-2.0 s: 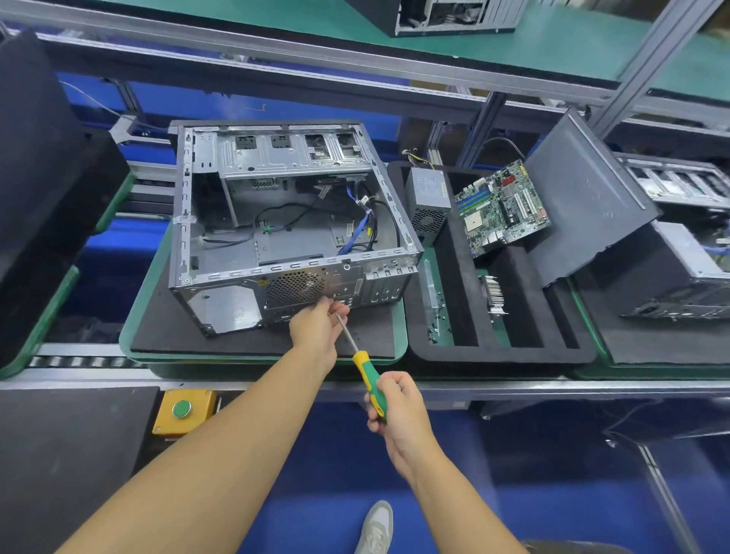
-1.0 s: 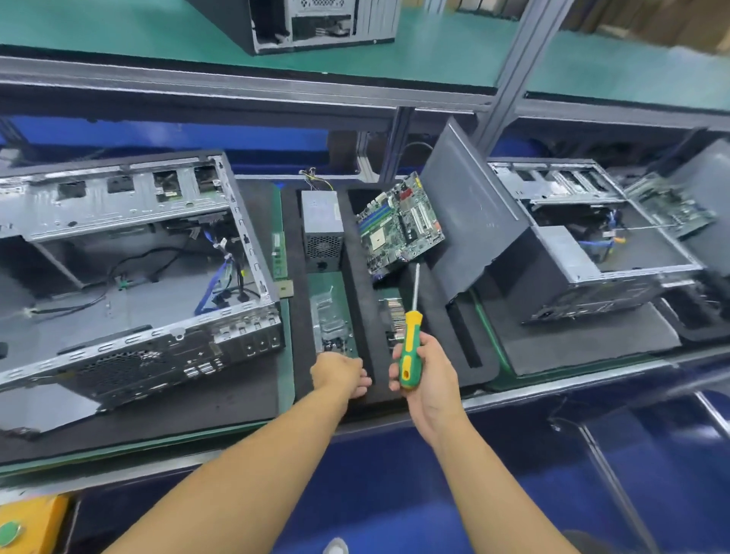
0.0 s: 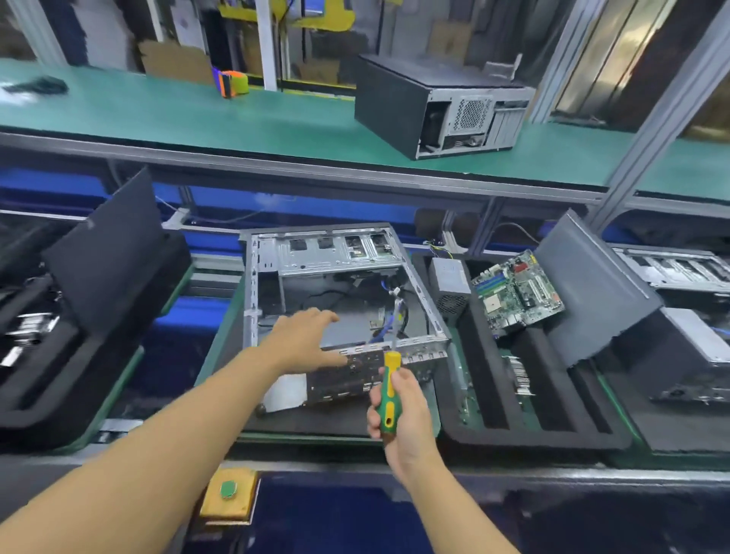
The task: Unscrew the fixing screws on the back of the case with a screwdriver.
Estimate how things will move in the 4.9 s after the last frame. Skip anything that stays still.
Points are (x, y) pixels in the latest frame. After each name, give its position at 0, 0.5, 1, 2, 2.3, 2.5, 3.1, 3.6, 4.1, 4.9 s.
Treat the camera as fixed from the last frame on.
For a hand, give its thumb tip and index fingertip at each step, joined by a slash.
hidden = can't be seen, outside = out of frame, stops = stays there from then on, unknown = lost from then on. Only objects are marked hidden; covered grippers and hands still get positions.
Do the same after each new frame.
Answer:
green and yellow screwdriver: (392, 369) (347, 419) (343, 424) (332, 428) (330, 426) (331, 426) (332, 425) (332, 421) (334, 416) (334, 426)
left hand: (344, 356)/(337, 319) (319, 368)/(326, 346) (312, 367)/(322, 345) (315, 367)/(324, 347) (316, 367)/(323, 347) (316, 368)/(323, 348) (317, 367)/(323, 348) (316, 368)/(323, 349) (318, 370)/(323, 348) (317, 369)/(323, 340)
right hand: (387, 374)/(377, 377) (342, 423)/(337, 432) (345, 422)/(325, 428) (334, 427)/(319, 433) (334, 426)/(317, 433) (335, 427)/(318, 433) (336, 426)/(321, 433) (330, 416)/(327, 429) (330, 419)/(337, 421) (334, 423)/(310, 438)

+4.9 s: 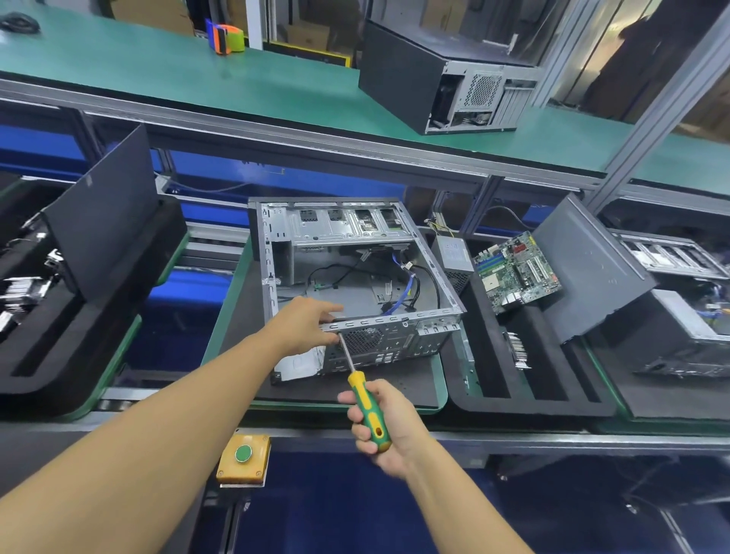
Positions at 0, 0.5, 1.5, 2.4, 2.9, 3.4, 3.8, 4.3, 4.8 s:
right hand: (361, 388)/(339, 402) (359, 390)/(346, 403) (350, 405)/(356, 410) (349, 404)/(348, 411) (351, 393)/(356, 402) (360, 403)/(374, 404) (370, 394)/(347, 415) (355, 385)/(356, 401) (359, 399)/(369, 396)

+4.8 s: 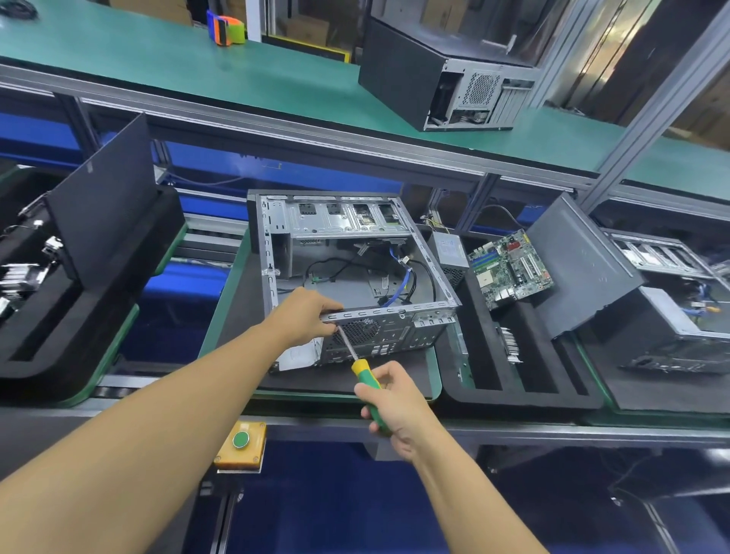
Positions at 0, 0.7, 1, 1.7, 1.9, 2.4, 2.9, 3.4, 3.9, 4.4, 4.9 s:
green and yellow screwdriver: (364, 375) (363, 378) (362, 378) (360, 378) (358, 382) (359, 382) (365, 380) (366, 380) (391, 368) (516, 321) (544, 305)
left hand: (334, 323)/(340, 304) (337, 326)/(342, 313) (334, 326)/(345, 321) (332, 325)/(339, 327) (331, 326)/(339, 328) (333, 326)/(341, 328) (331, 327)/(336, 329) (340, 321)/(341, 319) (362, 317)/(361, 311) (487, 328)/(489, 322) (493, 347)/(494, 350)
right hand: (356, 386)/(366, 383) (358, 385)/(361, 385) (350, 386)/(362, 380) (360, 364)/(357, 371) (358, 384)/(347, 386) (361, 379)/(346, 387) (356, 383)/(363, 369) (357, 385)/(364, 370) (385, 373)/(388, 359) (506, 323)/(511, 311) (539, 308)/(541, 300)

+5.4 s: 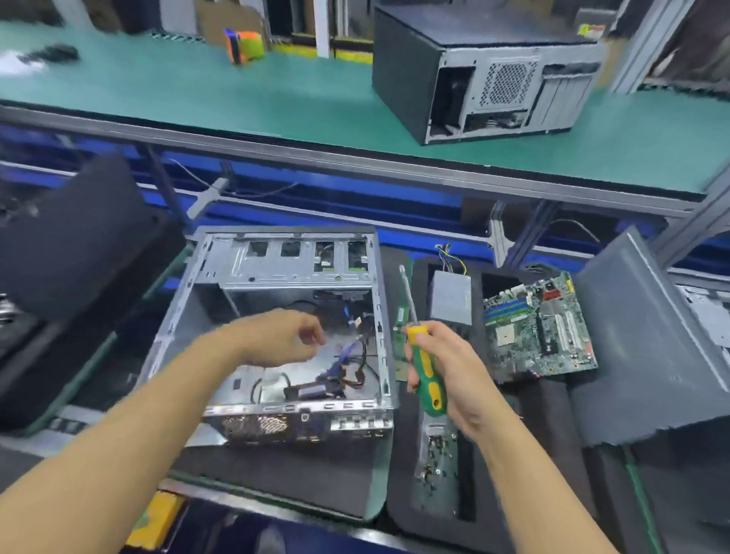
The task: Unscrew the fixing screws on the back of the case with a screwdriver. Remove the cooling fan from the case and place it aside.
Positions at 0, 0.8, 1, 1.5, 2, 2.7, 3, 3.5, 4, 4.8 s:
green and yellow screwdriver: (419, 340) (344, 300) (340, 289) (305, 327) (455, 306) (503, 318) (472, 326) (451, 334) (449, 342) (472, 347)
black cooling fan: (314, 392) (316, 403) (278, 385) (193, 292) (406, 299) (468, 318) (447, 333) (435, 341) (434, 345) (443, 346)
left hand: (318, 354)/(323, 351) (301, 402)/(300, 396) (269, 377)/(277, 380) (179, 283)/(210, 296) (400, 292)/(409, 297) (448, 326)/(447, 304) (406, 323)/(414, 326) (413, 324)/(415, 328) (417, 327)/(413, 331) (429, 325)/(434, 326)
right hand: (413, 338)/(401, 339) (337, 294)/(334, 302) (332, 280)/(328, 291) (297, 322)/(300, 326) (424, 291)/(431, 294) (484, 325)/(489, 312) (459, 333)/(461, 322) (459, 342)/(451, 335) (458, 353)/(456, 346) (460, 351)/(456, 344)

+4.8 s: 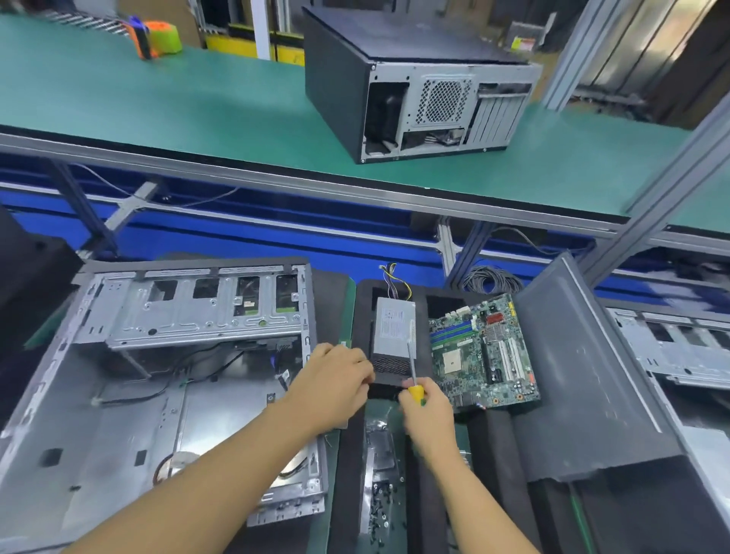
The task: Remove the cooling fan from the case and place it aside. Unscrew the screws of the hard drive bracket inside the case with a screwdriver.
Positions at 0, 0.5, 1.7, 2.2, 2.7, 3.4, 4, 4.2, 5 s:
green and yellow screwdriver: (416, 391) (318, 348) (227, 435) (201, 466) (175, 490) (182, 392) (218, 294) (220, 283) (217, 282)
open metal computer case: (171, 394) (171, 394) (195, 394) (181, 408) (174, 416) stops
left hand: (367, 377)/(374, 375) (270, 355)/(273, 361) outside/(195, 529) outside outside (184, 405)/(192, 361) (200, 342)/(209, 313) (213, 333)/(225, 311) (228, 323)/(235, 320)
right hand: (404, 395)/(400, 388) (314, 334)/(307, 323) (231, 459)/(227, 446) (193, 490)/(201, 479) (163, 515)/(172, 503) (186, 416)/(196, 394) (221, 273)/(234, 267) (217, 265)/(231, 260) (215, 264)/(228, 260)

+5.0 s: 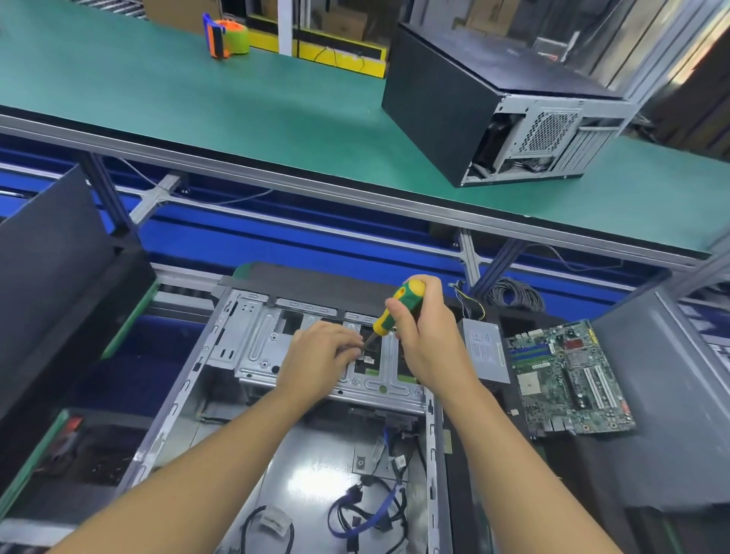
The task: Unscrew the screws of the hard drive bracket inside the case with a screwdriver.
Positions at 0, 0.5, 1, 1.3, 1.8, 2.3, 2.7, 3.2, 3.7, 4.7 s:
green and yellow screwdriver: (391, 316) (390, 314) (382, 314) (378, 309) (376, 310) (377, 307) (375, 289) (380, 297) stops
left hand: (359, 348)/(363, 345) (354, 347)/(362, 346) (354, 348)/(361, 344) (344, 347)/(366, 333) (361, 342)/(376, 332) (365, 319)/(379, 303) (371, 325)/(373, 314) (380, 331)/(374, 328) (381, 325)/(386, 305) (381, 329)/(391, 316)
right hand: (389, 298)/(402, 295) (390, 293)/(401, 289) (372, 301)/(385, 293) (369, 308)/(376, 294) (355, 282)/(374, 288) (370, 295)/(364, 273) (357, 283)/(369, 250) (351, 286)/(373, 263) (390, 301)/(376, 267) (379, 301)/(364, 267)

